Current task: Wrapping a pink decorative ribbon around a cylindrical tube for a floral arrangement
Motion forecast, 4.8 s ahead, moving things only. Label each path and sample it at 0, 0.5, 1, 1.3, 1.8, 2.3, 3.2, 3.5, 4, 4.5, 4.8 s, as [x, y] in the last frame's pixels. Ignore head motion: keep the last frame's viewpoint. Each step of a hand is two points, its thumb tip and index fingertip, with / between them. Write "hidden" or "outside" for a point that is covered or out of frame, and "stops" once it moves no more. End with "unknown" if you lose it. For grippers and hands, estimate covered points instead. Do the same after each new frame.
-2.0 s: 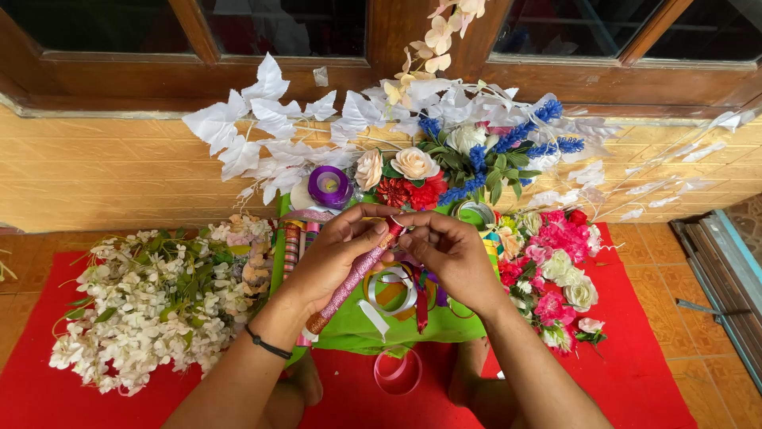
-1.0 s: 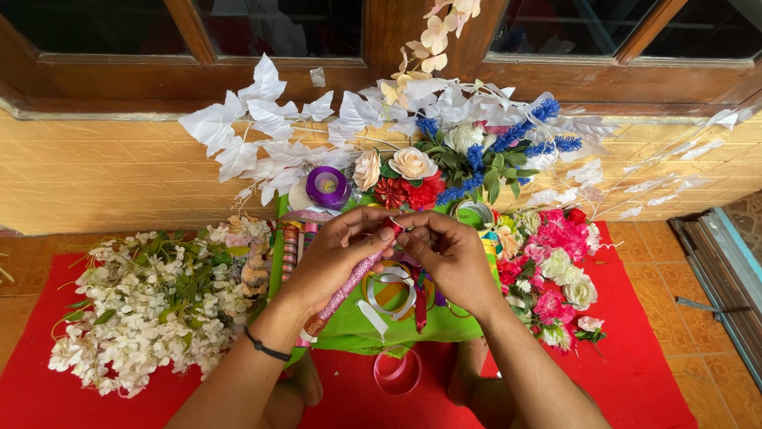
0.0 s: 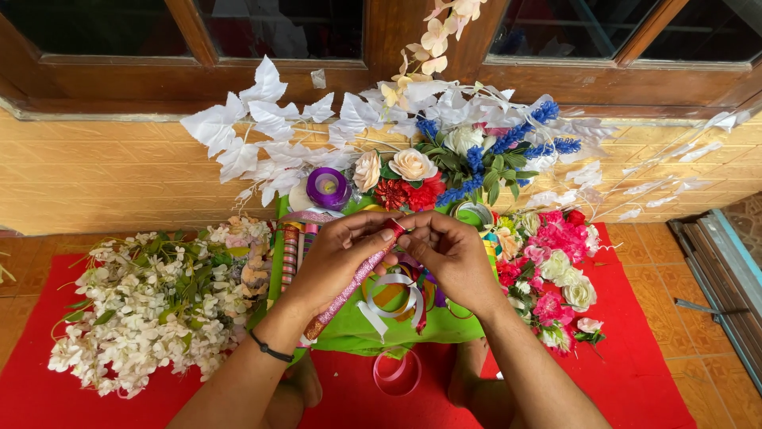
pink glitter ribbon-wrapped tube: [352, 284] [352, 283] [355, 281] [353, 284] [351, 286] [354, 278] [318, 253] [309, 248] [321, 266] [356, 291] [358, 290]
silver ribbon strip: [396, 285] [396, 285] [396, 285] [396, 285] [396, 285] [396, 285] [405, 265] [421, 262] [412, 248] [397, 288] [397, 288]
left hand: [394, 235]/[401, 215] [397, 243]/[403, 218] [394, 234]/[399, 213] [390, 231]/[396, 212] [390, 237]/[396, 214] [389, 231]/[393, 212] [306, 185]/[314, 168] [287, 181]/[291, 164] [316, 197]/[324, 179] [378, 240]/[384, 220] [375, 235]/[379, 212]
right hand: [395, 242]/[390, 223] [396, 243]/[392, 223] [398, 239]/[393, 218] [399, 240]/[392, 218] [401, 243]/[395, 225] [394, 240]/[387, 217] [416, 259]/[412, 253] [424, 253]/[423, 244] [399, 263]/[431, 188] [380, 247]/[380, 231] [378, 239]/[380, 225]

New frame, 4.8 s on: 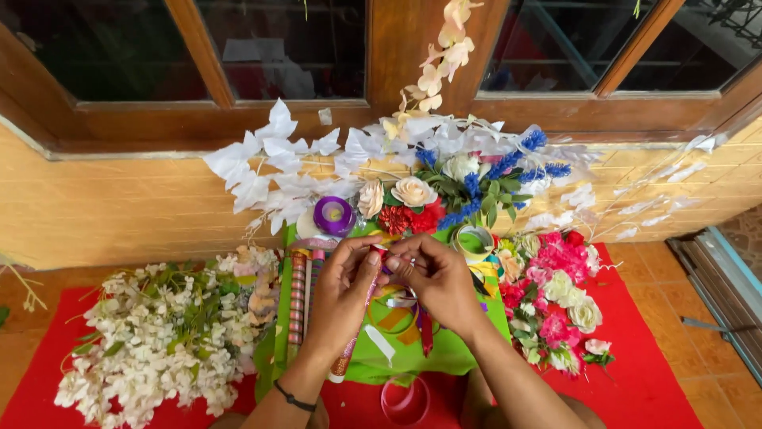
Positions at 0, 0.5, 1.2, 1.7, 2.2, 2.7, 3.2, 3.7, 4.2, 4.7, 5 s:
pink glitter ribbon-wrapped tube: [361, 311] [361, 325] [357, 315] [362, 305] [361, 296] [357, 319] [366, 291] [367, 292] [366, 294] [360, 313] [361, 318]
left hand: [377, 258]/[381, 237] [375, 263]/[383, 249] [377, 269]/[382, 257] [389, 278]/[388, 261] [379, 274]/[372, 250] [392, 285]/[382, 257] [388, 286]/[392, 250] [383, 285]/[385, 255] [390, 290]/[383, 253] [385, 285]/[384, 256] [388, 288]/[388, 258]
right hand: [380, 262]/[382, 249] [386, 268]/[384, 248] [386, 271]/[379, 263] [397, 264]/[393, 258] [397, 266]/[390, 249] [398, 271]/[392, 256] [402, 266]/[398, 254] [403, 259]/[394, 242] [404, 262]/[398, 249] [401, 261]/[392, 242] [405, 264]/[399, 247]

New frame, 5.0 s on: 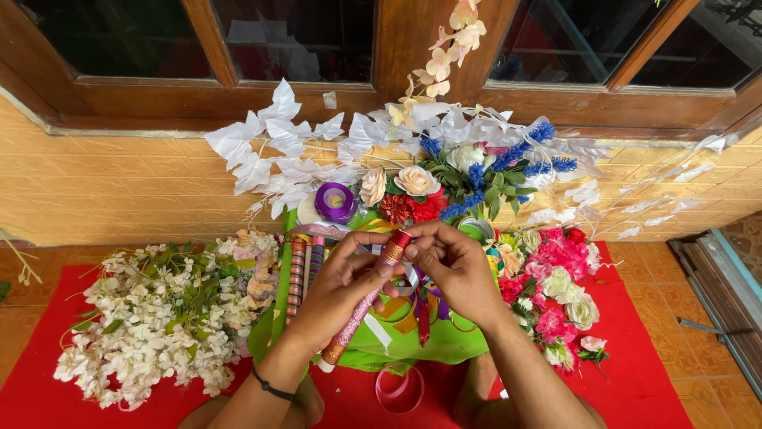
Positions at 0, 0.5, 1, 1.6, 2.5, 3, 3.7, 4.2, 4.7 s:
pink glitter ribbon-wrapped tube: [363, 302] [365, 274] [366, 273] [364, 278] [368, 278] [363, 274] [357, 290] [363, 290] [363, 288]
left hand: [391, 272]/[391, 242] [386, 265]/[389, 234] [391, 277]/[390, 235] [385, 266]/[387, 233] [385, 263]/[389, 236] [390, 261]/[390, 233] [377, 255]/[378, 232] [386, 265]/[384, 237] [385, 265]/[384, 239]

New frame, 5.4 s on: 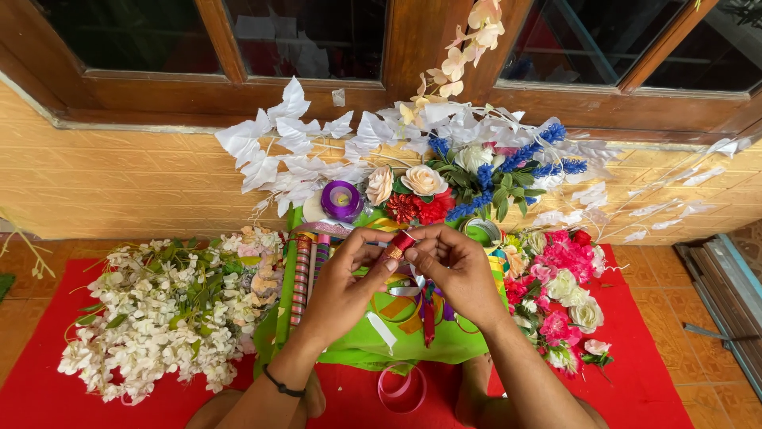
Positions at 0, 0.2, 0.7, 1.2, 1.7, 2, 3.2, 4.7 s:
pink glitter ribbon-wrapped tube: [371, 280] [373, 282] [371, 295] [376, 281] [371, 299] [376, 280] [365, 288] [365, 291]
right hand: [406, 253]/[405, 234] [406, 251]/[405, 233] [407, 250]/[405, 230] [410, 250]/[411, 230] [410, 251]/[410, 229] [410, 250]/[411, 232] [408, 251]/[408, 227] [438, 227]/[414, 232]

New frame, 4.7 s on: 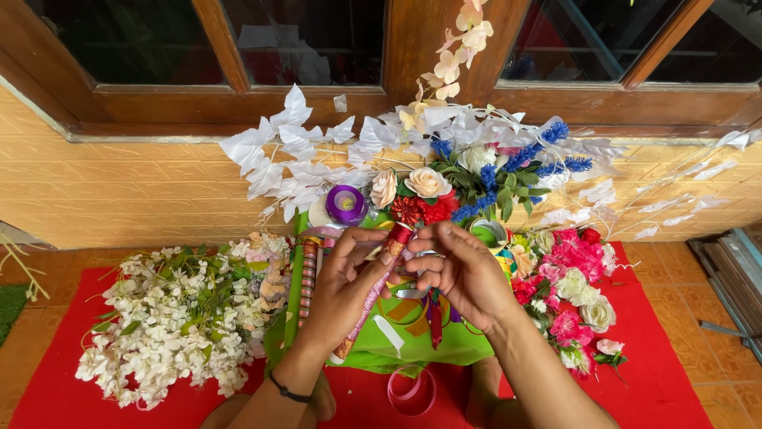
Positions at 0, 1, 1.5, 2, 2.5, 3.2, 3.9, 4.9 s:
pink glitter ribbon-wrapped tube: [369, 294] [379, 278] [372, 274] [372, 273] [373, 284] [373, 302] [374, 305] [381, 301]
left hand: [390, 260]/[389, 236] [392, 265]/[395, 240] [394, 261]/[393, 244] [392, 255]/[391, 239] [393, 260]/[392, 241] [390, 261]/[396, 247] [392, 258]/[396, 259] [399, 263]/[402, 271]
right hand: [441, 229]/[417, 235] [414, 264]/[416, 263] [407, 266]/[406, 251] [405, 256]/[403, 247] [413, 251]/[409, 243] [417, 254]/[418, 231] [399, 267]/[395, 242] [406, 271]/[407, 259]

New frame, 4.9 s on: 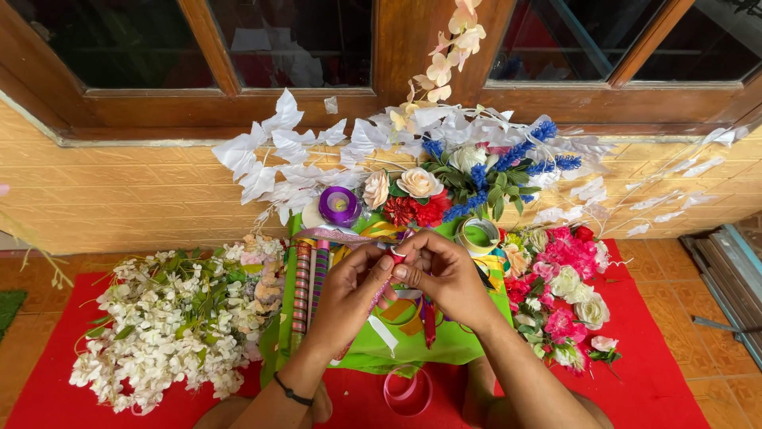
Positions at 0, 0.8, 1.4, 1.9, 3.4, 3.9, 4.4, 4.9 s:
pink glitter ribbon-wrapped tube: [373, 300] [334, 271] [397, 270] [342, 289] [368, 290] [371, 297] [367, 289] [356, 291]
dark red ribbon strip: [429, 324] [429, 324] [429, 324] [429, 324] [416, 329] [411, 338] [413, 307] [414, 271]
left hand: [390, 263]/[393, 271] [295, 232]/[323, 219] [381, 264]/[380, 245] [365, 247]/[366, 246] [398, 287]/[391, 267] [392, 301]/[386, 274] [389, 293]/[383, 269] [396, 268]/[395, 251]
right hand: [396, 270]/[398, 258] [354, 320]/[352, 279] [426, 237]/[422, 229] [419, 307]/[421, 308] [430, 316]/[422, 314] [413, 324]/[401, 324] [397, 330]/[389, 322] [426, 274]/[417, 264]

